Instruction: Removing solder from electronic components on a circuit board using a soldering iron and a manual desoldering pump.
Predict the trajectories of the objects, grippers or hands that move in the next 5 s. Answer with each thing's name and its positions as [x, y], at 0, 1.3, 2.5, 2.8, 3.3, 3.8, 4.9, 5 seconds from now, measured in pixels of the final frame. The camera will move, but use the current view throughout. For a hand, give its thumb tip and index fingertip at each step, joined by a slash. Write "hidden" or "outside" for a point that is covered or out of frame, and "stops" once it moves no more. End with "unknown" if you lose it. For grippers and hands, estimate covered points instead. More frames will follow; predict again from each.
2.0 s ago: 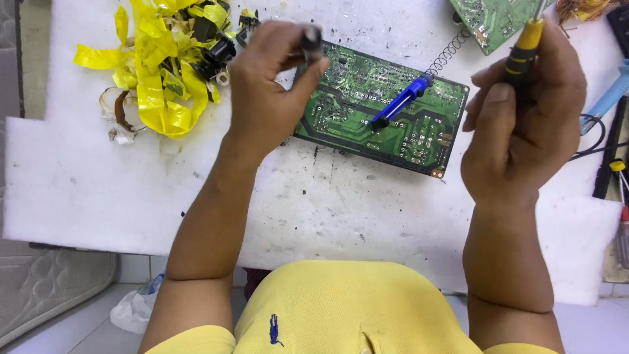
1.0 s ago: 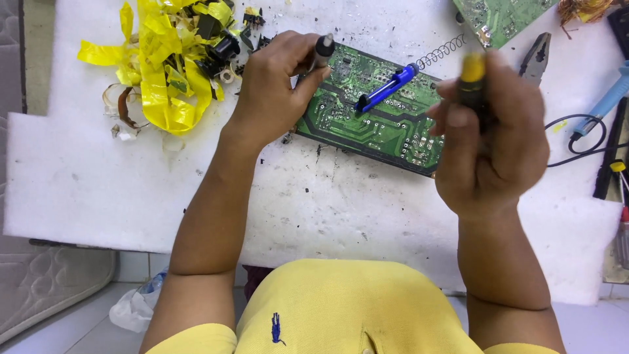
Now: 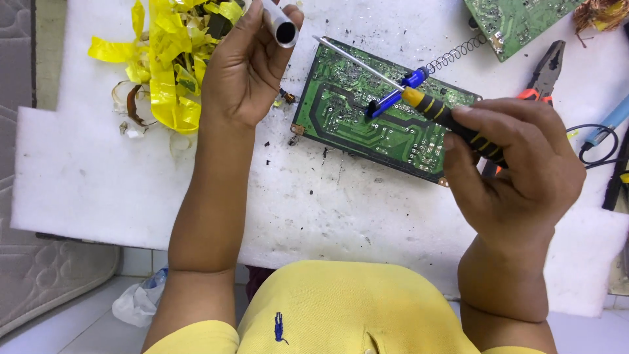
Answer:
black and yellow screwdriver: [415, 98] [345, 60] [348, 51] [347, 57] [382, 73] [369, 58] [388, 55] [424, 40]
silver desoldering pump barrel: [275, 20] [305, 35] [303, 32] [302, 33] [332, 39] [339, 37] [287, 10] [292, 26]
left hand: [255, 10]/[272, 4] [288, 27]/[306, 12] [287, 25]/[303, 11] [285, 23]/[305, 11] [316, 30]/[335, 17] [322, 31]/[334, 18] outside [291, 18]/outside
right hand: [452, 127]/[463, 114] [358, 91]/[370, 86] [364, 97]/[393, 73] [358, 105]/[391, 82] [396, 123]/[447, 98] [389, 106]/[426, 81] [437, 81]/[435, 67] [472, 63]/[473, 55]

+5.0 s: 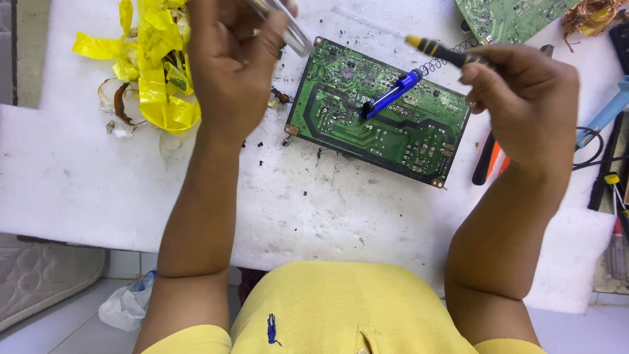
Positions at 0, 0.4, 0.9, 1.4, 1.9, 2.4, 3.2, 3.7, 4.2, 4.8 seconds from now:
black and yellow screwdriver: [417, 42] [627, 73] [532, 38] [523, 29] [558, 38] [555, 54] [497, 68] stops
silver desoldering pump barrel: [285, 26] [330, 45] [311, 32] [306, 27] [315, 43] [322, 47] [303, 42] [323, 49] [328, 34] [365, 45]
blue desoldering pump plunger: [392, 94] [392, 94] [392, 94] [392, 94] [392, 94] [392, 94] [392, 94] [387, 99] [401, 93] [602, 23]
left hand: [284, 17]/outside [336, 65]/[331, 27] [324, 47]/[312, 16] [322, 43]/[308, 12] [306, 35]/outside [304, 37]/[299, 6] [287, 28]/[308, 9] [321, 55]/[324, 18] [332, 55]/[325, 21] [352, 68]/[344, 36]
right hand: [464, 66]/[465, 58] [626, 113]/[542, 97] [546, 126]/[548, 91] [538, 104]/[538, 84] [553, 79]/[558, 84] [529, 90]/[551, 88] [418, 91]/[391, 64] [401, 98]/[388, 71] [419, 80]/[406, 62] [557, 36]/[577, 18]

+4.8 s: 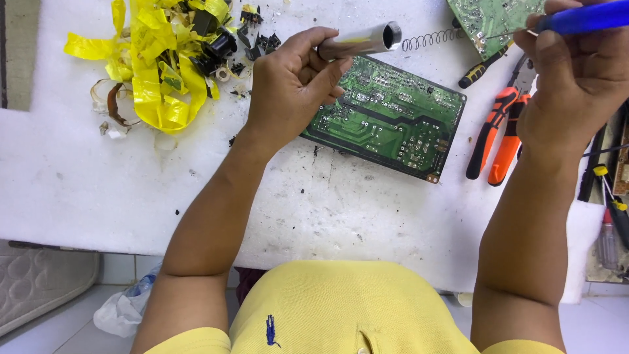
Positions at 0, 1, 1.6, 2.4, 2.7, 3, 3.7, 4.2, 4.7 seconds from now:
silver desoldering pump barrel: [360, 42] [348, 50] [380, 72] [383, 69] [392, 79] [401, 83] [400, 93] [399, 99] [406, 92]
blue desoldering pump plunger: [588, 18] outside outside [498, 11] outside outside [572, 10] [582, 4] [593, 35]
metal coil spring: [430, 39] [453, 19] [450, 43] [426, 48] [437, 68] [452, 75] [451, 70] hidden hidden
left hand: [347, 65]/[338, 34] [350, 74]/[345, 46] [365, 91]/[361, 64] [367, 93]/[362, 65] [375, 95]/[376, 68] [380, 98]/[383, 71] [380, 111]/[378, 93] [376, 124]/[381, 109] [412, 107]/[420, 51]
right hand: [545, 32]/[563, 15] [424, 21]/outside outside [432, 58]/[467, 30] [581, 42]/[617, 6] [501, 62]/[557, 32] [499, 56]/[483, 31] [512, 56]/[492, 24] [489, 71]/[492, 47]

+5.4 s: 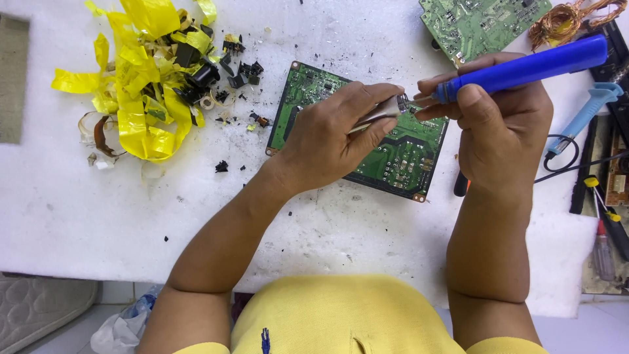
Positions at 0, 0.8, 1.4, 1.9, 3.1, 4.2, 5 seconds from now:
blue desoldering pump plunger: [523, 70] [483, 82] [475, 80] [472, 82] [439, 88] [442, 91] [432, 92]
right hand: [465, 87]/[465, 66] [426, 102]/[431, 83] [419, 103]/[417, 81] [416, 108]/[422, 86] [401, 102]/[396, 111] [408, 101]/[414, 88] [399, 89]/[407, 98]

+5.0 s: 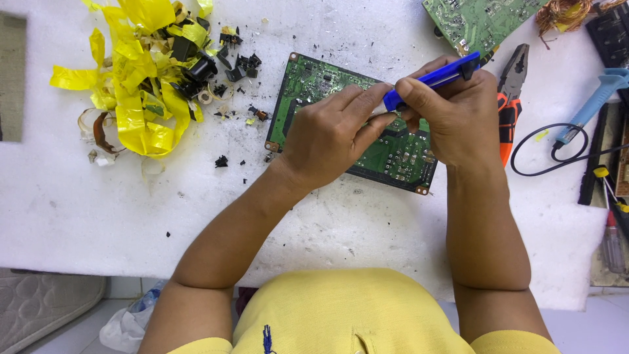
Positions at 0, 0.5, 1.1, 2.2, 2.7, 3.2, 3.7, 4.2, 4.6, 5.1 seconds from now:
silver desoldering pump barrel: [368, 114] [369, 113] [364, 116] [360, 120] [357, 122] [354, 123] [355, 123] [346, 120] [358, 127] [351, 123]
blue desoldering pump plunger: [432, 82] [432, 81] [433, 97] [423, 113] [412, 111] [412, 114] [418, 118] [407, 110] [404, 120] [398, 117]
left hand: [391, 117]/[387, 85] [392, 114]/[386, 87] [389, 121]/[386, 93] [382, 123]/[382, 104] [374, 131]/[371, 103] [374, 134]/[369, 108] [376, 136]/[371, 104] [370, 131]/[362, 107] [375, 139]/[368, 115] [370, 132]/[361, 108]
right hand: [398, 80]/[407, 88] [400, 67]/[412, 108] [426, 115]/[436, 80] [403, 122]/[407, 105] [394, 125]/[399, 97] [393, 131]/[399, 105] [390, 141]/[398, 110] [403, 127]/[400, 107] [410, 115]/[399, 114] [405, 119]/[400, 113]

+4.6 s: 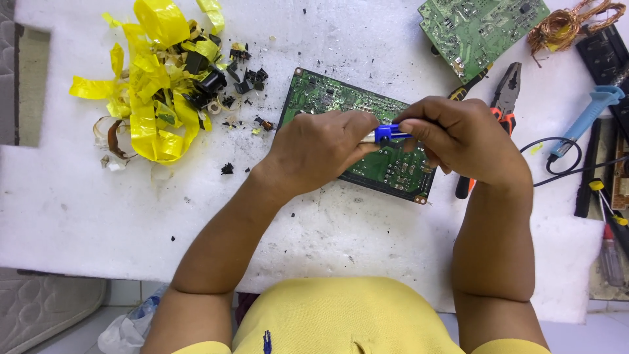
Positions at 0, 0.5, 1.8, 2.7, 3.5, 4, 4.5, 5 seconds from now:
silver desoldering pump barrel: [359, 138] [352, 134] [343, 133] [348, 130] [347, 128] [342, 124] [330, 107] [337, 110]
blue desoldering pump plunger: [403, 132] [397, 129] [405, 126] [399, 124] [396, 127] [398, 126] [393, 122] [391, 121]
left hand: [375, 149]/[368, 127] [371, 143]/[362, 120] [370, 145]/[362, 118] [363, 140]/[378, 93] [367, 142]/[375, 98] [368, 137]/[344, 122] [356, 104]/[354, 103] [351, 112]/[352, 97]
right hand: [408, 127]/[398, 126] [404, 130]/[399, 125] [401, 140]/[397, 109] [407, 102]/[395, 120] [392, 114]/[400, 131] [388, 138]/[386, 118] [386, 133]/[385, 120] [386, 132]/[385, 119]

